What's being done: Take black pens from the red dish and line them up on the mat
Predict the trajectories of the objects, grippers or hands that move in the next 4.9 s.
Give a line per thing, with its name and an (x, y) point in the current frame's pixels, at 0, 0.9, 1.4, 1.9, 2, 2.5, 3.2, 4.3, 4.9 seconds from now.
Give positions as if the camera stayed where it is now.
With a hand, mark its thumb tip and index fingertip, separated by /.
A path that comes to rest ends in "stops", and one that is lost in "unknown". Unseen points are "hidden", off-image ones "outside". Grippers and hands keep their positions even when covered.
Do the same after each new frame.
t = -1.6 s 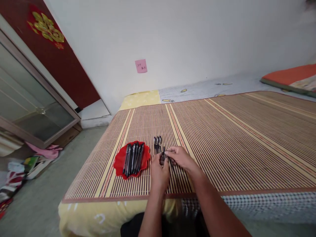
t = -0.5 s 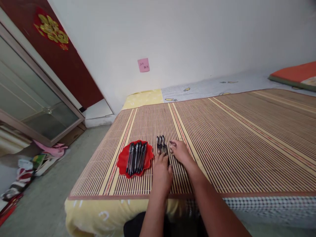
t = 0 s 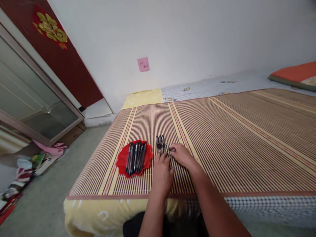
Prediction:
black pen: (129, 159) (129, 159) (129, 159) (129, 159) (129, 159) (130, 155) (131, 155) (167, 151) (173, 151)
left hand: (171, 168)/(173, 156) (169, 166)/(171, 158) (170, 166)/(171, 156) (155, 154)/(157, 155) (147, 154)/(148, 155) (132, 158)/(130, 158) (134, 159)/(131, 159) (168, 153)/(168, 151) (175, 154)/(174, 150)
right hand: (171, 153)/(167, 150) (171, 148)/(166, 143) (171, 148)/(166, 143) (172, 144)/(169, 144) (173, 143)/(169, 144) (172, 143)/(170, 144) (177, 142)/(174, 144) (170, 140)/(172, 144) (182, 138)/(183, 141)

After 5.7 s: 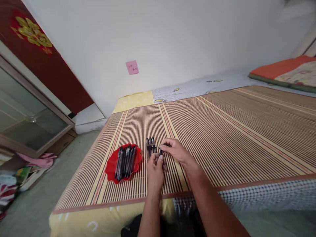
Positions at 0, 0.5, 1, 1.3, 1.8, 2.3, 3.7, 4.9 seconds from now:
black pen: (159, 155) (145, 153) (139, 155) (138, 155) (132, 154) (131, 155) (135, 154) (159, 155)
clear and black pen cap: (162, 148) (169, 143) (168, 146) (172, 151) (166, 142) (156, 140) stops
left hand: (165, 154)/(163, 159) (150, 151)/(150, 154) (144, 153)/(145, 154) (143, 153)/(144, 154) (138, 151)/(139, 153) (137, 152)/(139, 154) (141, 151)/(142, 153) (161, 154)/(162, 161)
right hand: (159, 146)/(162, 149) (167, 146)/(163, 142) (167, 146)/(165, 145) (175, 146)/(170, 144) (166, 145)/(163, 143) (156, 141)/(154, 140) (158, 142)/(153, 140) (160, 148)/(160, 149)

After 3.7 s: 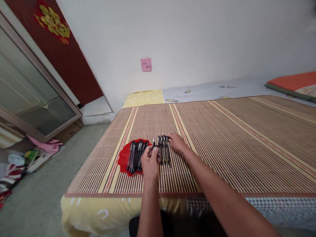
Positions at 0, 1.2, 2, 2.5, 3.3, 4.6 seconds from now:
black pen: (153, 147) (176, 152) (207, 139) (174, 152) (171, 152) (170, 150)
left hand: (158, 146)/(157, 148) (177, 151)/(177, 158) (177, 155)/(178, 158) (175, 153)/(175, 154) (173, 165)/(176, 157) (172, 164)/(174, 157)
right hand: (169, 140)/(164, 137) (176, 145)/(176, 146) (211, 132)/(210, 134) (172, 150)/(173, 150) (174, 143)/(173, 140) (176, 146)/(170, 141)

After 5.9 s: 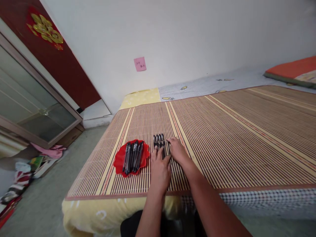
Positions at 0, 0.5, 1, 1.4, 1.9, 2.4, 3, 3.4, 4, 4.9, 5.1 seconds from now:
left hand: (167, 163)/(172, 155) (169, 163)/(174, 156) (170, 163)/(172, 156) (171, 162)/(173, 157) (169, 164)/(173, 157) (170, 163)/(173, 157) (170, 162)/(173, 158) (172, 163)/(175, 160) (174, 164)/(177, 160) (118, 156)/(120, 153) (113, 159)/(114, 157)
right hand: (172, 145)/(165, 140) (171, 144)/(165, 141) (171, 144)/(166, 141) (172, 144)/(167, 140) (171, 144)/(167, 141) (170, 144)/(166, 142) (169, 144)/(165, 143) (170, 144)/(165, 142) (170, 143)/(164, 142) (180, 129)/(178, 134) (192, 126)/(190, 132)

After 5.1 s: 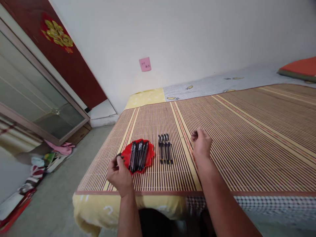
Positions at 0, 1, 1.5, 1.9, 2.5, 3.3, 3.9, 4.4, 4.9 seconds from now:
black pen: (141, 156) (143, 150) (144, 144) (167, 147) (169, 149) (168, 152) (167, 155) (162, 154) (157, 153)
clear and black pen cap: hidden (145, 145) (144, 136) (169, 139) (170, 140) (169, 144) (180, 135) (180, 141) (181, 145)
left hand: (119, 157)/(120, 155) (145, 156)/(142, 156) (143, 151)/(141, 153) (168, 153)/(164, 154) (171, 153)/(168, 156) (169, 156)/(170, 157) (170, 155)/(171, 158) (164, 153)/(166, 156) (161, 152)/(163, 154)
right hand: (198, 126)/(196, 133) (198, 125)/(197, 132) (184, 129)/(182, 132) (172, 136)/(170, 137) (169, 143)/(169, 144) (168, 144)/(167, 143) (181, 131)/(181, 128) (180, 141)/(177, 137) (181, 147)/(178, 144)

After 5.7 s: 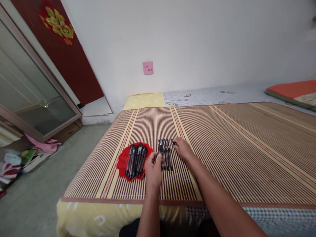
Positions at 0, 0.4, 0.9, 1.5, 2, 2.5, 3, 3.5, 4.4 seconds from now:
black pen: (157, 155) (159, 155) (157, 155) (156, 155) (157, 155) (169, 160) (172, 159) (172, 159) (176, 158)
left hand: (162, 153)/(162, 156) (164, 153)/(164, 156) (162, 153)/(162, 155) (162, 153)/(162, 156) (162, 153)/(163, 156) (174, 160)/(171, 161) (176, 159)/(174, 162) (175, 160)/(173, 163) (178, 159)/(175, 165)
right hand: (174, 146)/(171, 142) (173, 145)/(170, 142) (174, 142)/(167, 139) (170, 145)/(164, 143) (174, 143)/(167, 140) (172, 151)/(172, 152) (174, 152)/(175, 155) (176, 149)/(176, 152) (177, 151)/(176, 152)

